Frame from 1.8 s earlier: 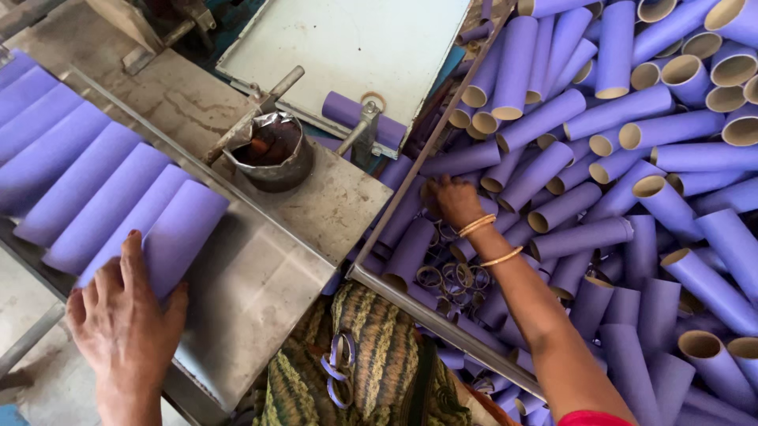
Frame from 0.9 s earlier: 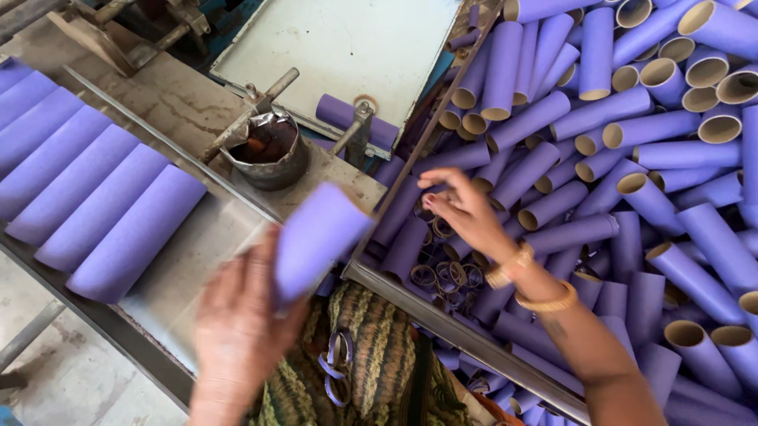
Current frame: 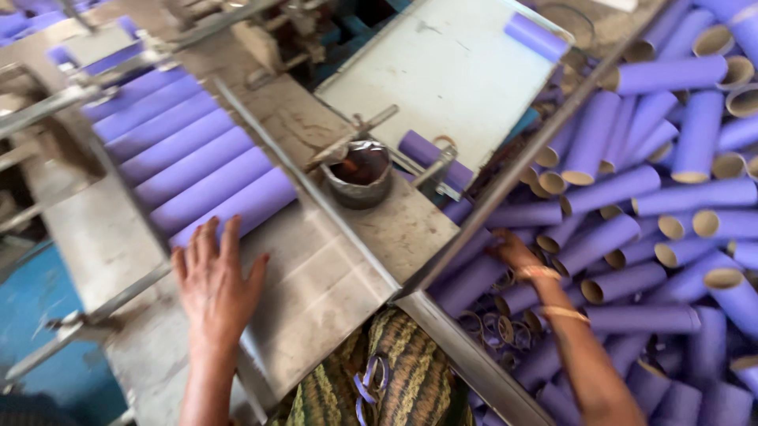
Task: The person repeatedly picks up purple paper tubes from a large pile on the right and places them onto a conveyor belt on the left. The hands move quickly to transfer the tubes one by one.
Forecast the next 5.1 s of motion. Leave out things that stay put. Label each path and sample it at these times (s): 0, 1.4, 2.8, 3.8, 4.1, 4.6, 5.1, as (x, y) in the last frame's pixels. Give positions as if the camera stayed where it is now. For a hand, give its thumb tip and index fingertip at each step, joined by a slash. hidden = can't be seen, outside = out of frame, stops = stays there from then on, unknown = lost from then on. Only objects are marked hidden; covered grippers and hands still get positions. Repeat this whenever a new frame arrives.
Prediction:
purple paper tube: (237, 207) (216, 197) hidden hidden hidden hidden hidden
purple paper tube: hidden (254, 227) (206, 190) hidden hidden hidden hidden
purple paper tube: hidden (285, 258) (254, 215) (269, 218) (272, 220) (237, 226) (237, 226)
pair of purple paper tubes: hidden hidden hidden (607, 148) (662, 162) (349, 250) (275, 261)
left hand: (263, 255)/(231, 214) (281, 292)/(251, 231) (260, 260)/(222, 195) (267, 262)/(237, 200) (264, 254)/(242, 209) (247, 307)/(221, 246) (275, 321)/(239, 246)
right hand: (483, 248)/(483, 233) (549, 205)/(557, 190) (516, 207)/(554, 179) (624, 168)/(631, 154) (736, 218)/(734, 196) (406, 249)/(402, 227) (329, 244)/(323, 200)

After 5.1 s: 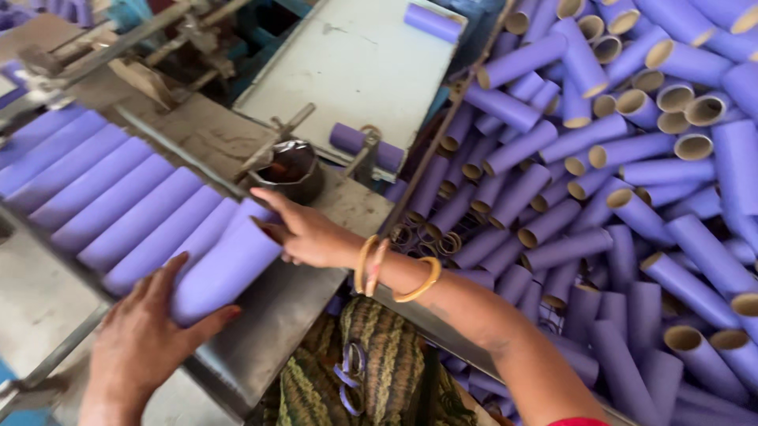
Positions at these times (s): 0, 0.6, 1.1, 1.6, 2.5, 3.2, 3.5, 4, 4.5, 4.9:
pair of purple paper tubes: (225, 266) (232, 260) (217, 252) (220, 264) (190, 220) (190, 220) hidden hidden hidden hidden
pair of purple paper tubes: hidden hidden hidden (507, 144) (261, 257) (264, 251) (221, 243) (221, 243) hidden hidden
purple paper tube: hidden hidden hidden hidden hidden (508, 146) (535, 143) (366, 291) (346, 265) (309, 219)
purple paper tube: hidden hidden hidden hidden hidden (524, 133) (562, 120) (501, 237) (389, 288) (294, 292)
left hand: (232, 314)/(180, 253) (265, 304)/(220, 257) (209, 248)/(167, 206) (199, 262)/(171, 228) (227, 280)/(226, 268) (237, 270)/(241, 261) (290, 295)/(289, 276) (302, 279)/(304, 267) (359, 294)/(359, 272) (290, 282)/(280, 257)
right hand: (272, 234)/(258, 195) (467, 198)/(458, 188) (502, 196)/(501, 192) (571, 169)/(572, 153) (470, 169)/(461, 150) (517, 160)/(513, 150) (566, 180)/(571, 160) (495, 251)/(502, 247) (393, 289)/(392, 289) (441, 251)/(435, 233)

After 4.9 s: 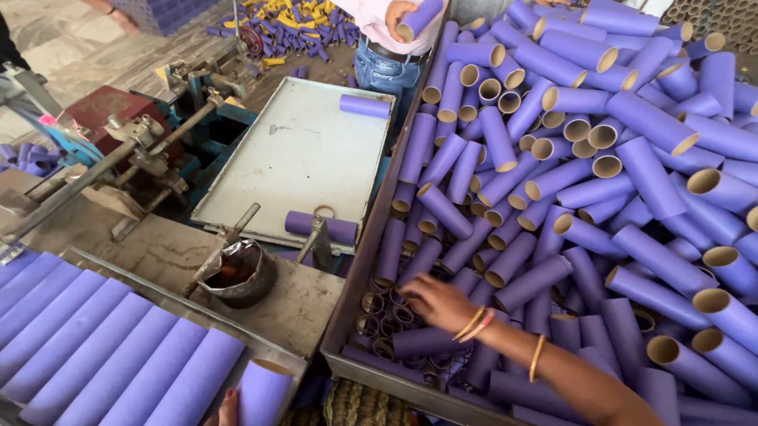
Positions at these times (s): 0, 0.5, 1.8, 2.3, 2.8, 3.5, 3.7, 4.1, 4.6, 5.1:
purple paper tube: (263, 394) (241, 388) (189, 371) (189, 371) hidden hidden hidden hidden hidden hidden
purple paper tube: (426, 342) (423, 345) (239, 384) (219, 381) (196, 370) (196, 370) (196, 370) hidden hidden hidden
purple paper tube: hidden (477, 300) (476, 299) (478, 257) (318, 381) (233, 369) (242, 347) stops
purple paper tube: hidden hidden hidden hidden hidden (432, 240) (377, 359) (241, 407) (229, 386) (223, 379)
purple paper tube: hidden hidden hidden hidden hidden (476, 354) (479, 376) (482, 402) (453, 285) (300, 406)
left hand: (265, 379)/(249, 355) (252, 403)/(227, 375) (267, 398)/(239, 370) (272, 418)/(243, 382) outside/(277, 372) (288, 417)/(247, 368) outside/(329, 375) outside/(210, 406) outside/(258, 380) outside/(262, 394)
right hand: (411, 310)/(401, 293) (455, 355)/(449, 324) (493, 359)/(475, 338) (487, 289)/(493, 255) (399, 333)/(386, 316) (475, 265)/(482, 256) (441, 366)/(435, 346) (461, 383)/(457, 347) (469, 313)/(470, 270) (470, 307)/(460, 279)

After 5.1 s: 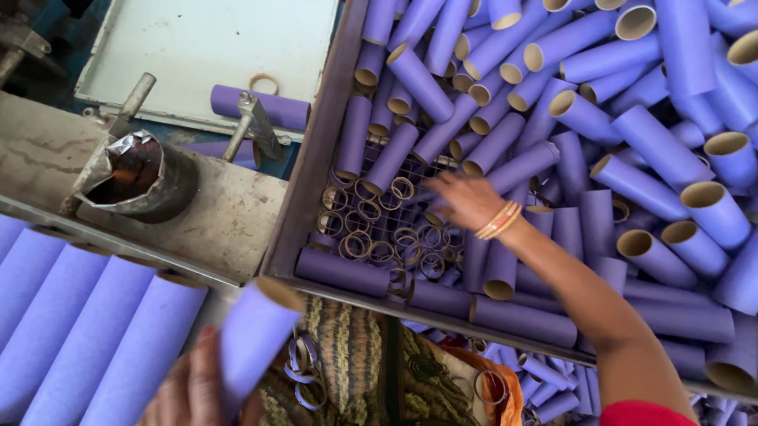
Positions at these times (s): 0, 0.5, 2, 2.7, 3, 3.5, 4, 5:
purple paper tube: (255, 337) (182, 340) hidden hidden hidden hidden hidden hidden
purple paper tube: (518, 169) (502, 162) outside hidden hidden hidden hidden hidden
purple paper tube: hidden hidden (150, 357) (149, 342) (150, 342) (92, 351) (92, 351) hidden
purple paper tube: hidden hidden hidden (498, 264) (501, 267) (423, 254) (141, 335) (81, 362)
purple paper tube: hidden hidden hidden hidden hidden hidden (501, 246) (189, 343)
left hand: (247, 379)/(208, 331) (203, 374)/(159, 351) (195, 395)/(129, 363) (152, 396)/(107, 387) (150, 396)/(104, 392) (345, 395)/(298, 349) (170, 384)/(92, 355) (203, 397)/(129, 350)
right hand: (436, 213)/(426, 183) (499, 173)/(502, 162) (230, 328)/(205, 283) (485, 233)/(486, 210) (466, 236)/(468, 205) (496, 297)/(500, 295) (484, 280)/(474, 254) (381, 174)/(362, 154)

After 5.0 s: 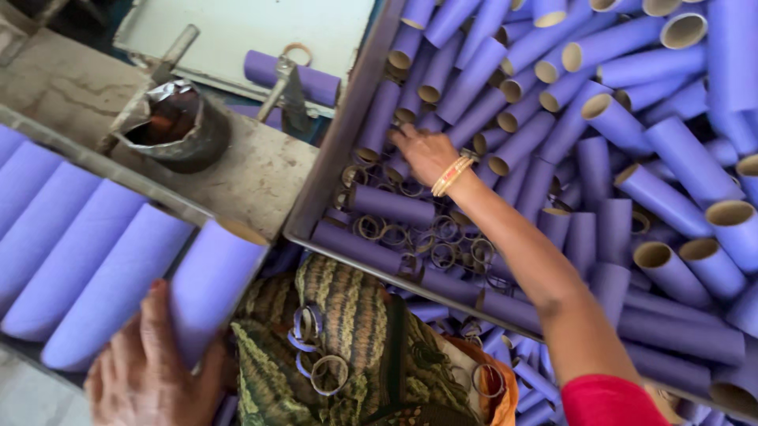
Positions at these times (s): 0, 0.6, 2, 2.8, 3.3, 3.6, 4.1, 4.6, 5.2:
purple paper tube: (213, 284) (166, 289) hidden hidden hidden hidden hidden hidden hidden
purple paper tube: (409, 154) (432, 94) (124, 285) (124, 285) (124, 285) (124, 285) (124, 285) hidden hidden
purple paper tube: hidden hidden (394, 275) (211, 284) (149, 306) (122, 314) (122, 314) (122, 314) hidden
purple paper tube: hidden hidden hidden hidden (511, 130) (422, 238) (154, 345) (136, 301) (136, 301)
purple paper tube: hidden hidden hidden hidden (510, 176) (462, 309) (360, 407) (327, 398) (220, 300)
left hand: (219, 337)/(160, 279) (236, 311)/(173, 270) (365, 336)/(332, 295) (217, 321)/(168, 281) (187, 356)/(119, 331) outside/(205, 367) (183, 366)/(137, 324) outside/(311, 341) (226, 339)/(179, 292)
right hand: (408, 156)/(393, 134) (462, 130)/(467, 122) (475, 280)/(476, 262) (502, 201)/(490, 191) (548, 197)/(544, 180) (519, 231)/(504, 214) (437, 302)/(406, 310) (394, 303)/(370, 306) (413, 193)/(392, 179)

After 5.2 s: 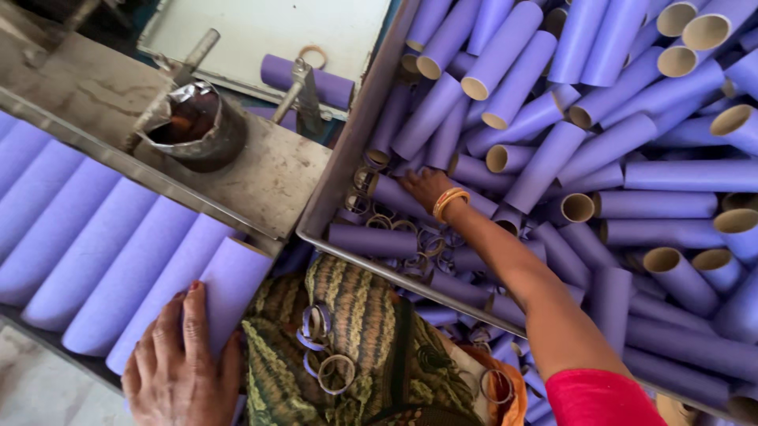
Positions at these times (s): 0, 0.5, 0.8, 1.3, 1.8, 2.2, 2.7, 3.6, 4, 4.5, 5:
purple paper tube: (231, 290) (196, 293) (174, 306) (174, 306) (174, 306) (174, 306) hidden hidden hidden hidden hidden
purple paper tube: hidden (466, 138) (365, 315) (231, 294) (168, 288) (168, 288) (168, 288) hidden hidden hidden hidden
purple paper tube: hidden hidden hidden (519, 233) (459, 279) (278, 303) (240, 290) outside stops
purple paper tube: hidden hidden hidden hidden hidden hidden hidden (425, 352) (345, 324) (240, 275) (178, 290)
pair of purple paper tubes: hidden hidden hidden hidden hidden hidden hidden (478, 365) (448, 364) (423, 340) (381, 354)
left hand: (235, 329)/(191, 281) (271, 322)/(216, 272) (327, 359)/(285, 301) (235, 336)/(191, 297) (320, 359)/(263, 310) (260, 346)/(224, 289) (237, 330)/(201, 281) (306, 338)/(295, 268) (348, 353)/(320, 274) (251, 312)/(214, 269) (294, 339)/(262, 294)
right hand: (421, 193)/(401, 178) (472, 163)/(481, 153) (440, 313)/(434, 295) (523, 246)/(533, 217) (516, 294)/(528, 220) (465, 187)/(451, 164) (506, 177)/(507, 168) (578, 377)/(581, 346) (484, 378)/(487, 348) (457, 338)/(470, 322) (424, 396)/(416, 371)

